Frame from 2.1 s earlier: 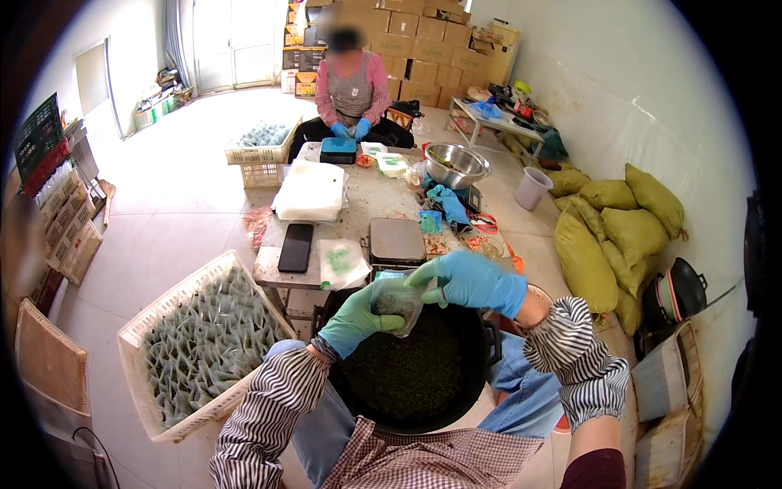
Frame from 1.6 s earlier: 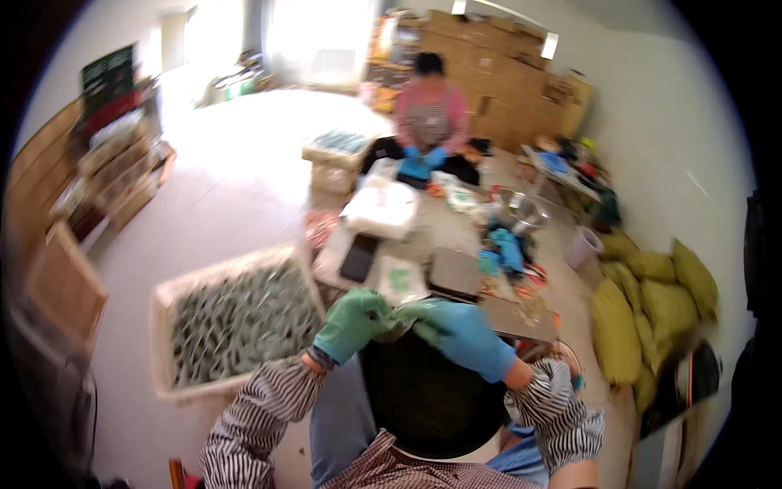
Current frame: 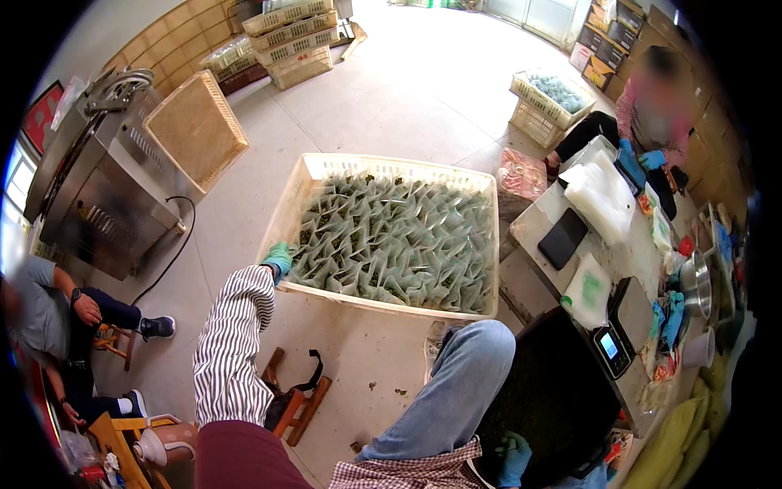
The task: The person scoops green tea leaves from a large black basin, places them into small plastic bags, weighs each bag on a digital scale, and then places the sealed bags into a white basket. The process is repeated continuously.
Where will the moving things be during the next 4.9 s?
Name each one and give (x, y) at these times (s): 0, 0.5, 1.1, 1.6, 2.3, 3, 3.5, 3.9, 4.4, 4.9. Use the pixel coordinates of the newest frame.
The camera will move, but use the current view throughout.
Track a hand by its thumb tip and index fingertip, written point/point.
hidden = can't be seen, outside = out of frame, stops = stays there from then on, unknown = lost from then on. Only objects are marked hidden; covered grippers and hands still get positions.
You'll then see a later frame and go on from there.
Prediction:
small filled plastic bag of tea leaves: hidden hidden (284, 251) (298, 260) (305, 207) hidden hidden hidden hidden hidden
small clear plastic bag with green print: hidden hidden hidden hidden hidden hidden (594, 289) (594, 289) (599, 291) (563, 393)
left hand: (287, 250)/(289, 248) (281, 250)/(281, 242) (281, 232)/(280, 245) (298, 249)/(303, 253) (298, 202)/(304, 201) (314, 183)/(329, 188) (531, 280)/(543, 249) (574, 301)/(571, 295) (577, 305)/(570, 305) (535, 418)/(541, 415)
right hand: (512, 440)/(508, 435) (510, 437)/(506, 432) (510, 438)/(506, 433) (503, 438)/(498, 435) (502, 439)/(499, 434) (499, 441)/(496, 437) (494, 430)/(492, 424) (492, 430)/(493, 421) (517, 422)/(519, 411) (546, 413)/(550, 403)

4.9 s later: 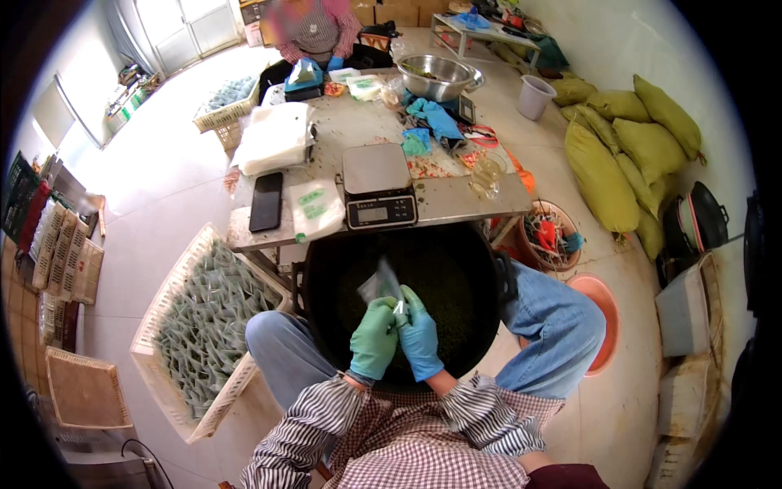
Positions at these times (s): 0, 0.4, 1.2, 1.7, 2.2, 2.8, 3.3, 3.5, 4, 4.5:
small clear plastic bag with green print: (380, 286) (386, 315) (385, 293) (404, 300) (422, 302) (424, 297) (428, 299) (423, 295) (423, 302) (408, 260)
handful of green tea leaves: hidden hidden hidden (451, 316) (443, 292) (423, 288) hidden hidden hidden hidden
left hand: (392, 320)/(390, 315) (375, 320)/(382, 301) (376, 289)/(384, 278) (395, 291)/(403, 287) (413, 290)/(416, 289) (414, 287)/(418, 286) (419, 292)/(424, 281) (410, 285)/(414, 279) (411, 287)/(415, 286) (403, 237)/(406, 237)
right hand: (399, 306)/(402, 294) (384, 321)/(382, 313) (417, 341)/(417, 305) (448, 296)/(443, 287) (468, 263)/(448, 257) (434, 268)/(429, 252) (426, 293)/(426, 282) (438, 300)/(433, 283) (447, 310)/(436, 305) (421, 335)/(418, 313)

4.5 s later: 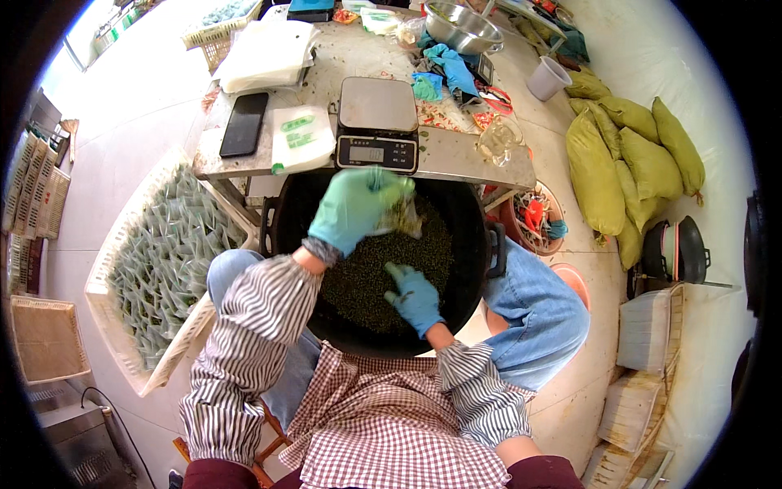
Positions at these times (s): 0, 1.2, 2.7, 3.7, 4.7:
small clear plastic bag with green print: (401, 214) (388, 107) stops
left hand: (402, 187)/(404, 187) (389, 249)/(395, 233) (375, 225)/(379, 208) (423, 269)/(419, 257) (334, 172)/(345, 181)
right hand: (393, 294)/(393, 270) (397, 282)/(406, 268) (403, 232)/(409, 236) (409, 187)/(429, 163) (405, 230)/(408, 224)

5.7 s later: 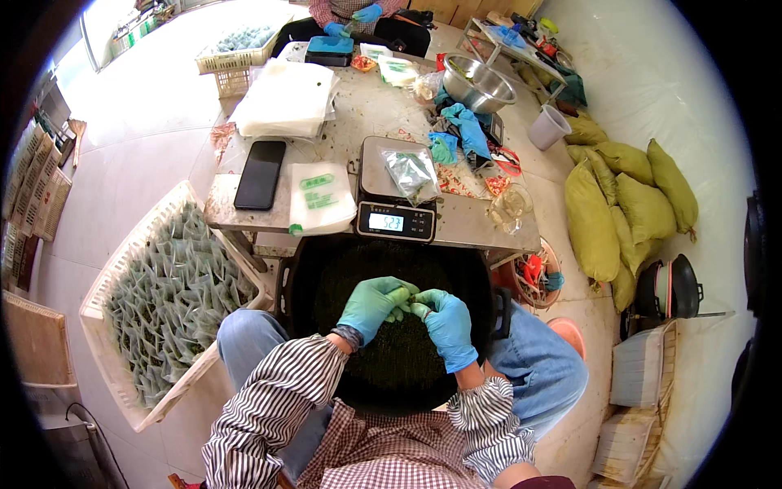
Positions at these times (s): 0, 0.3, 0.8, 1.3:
right hand: (414, 306)/(417, 301) (420, 229)/(423, 220) (425, 274)/(422, 259) (421, 275)/(418, 260)

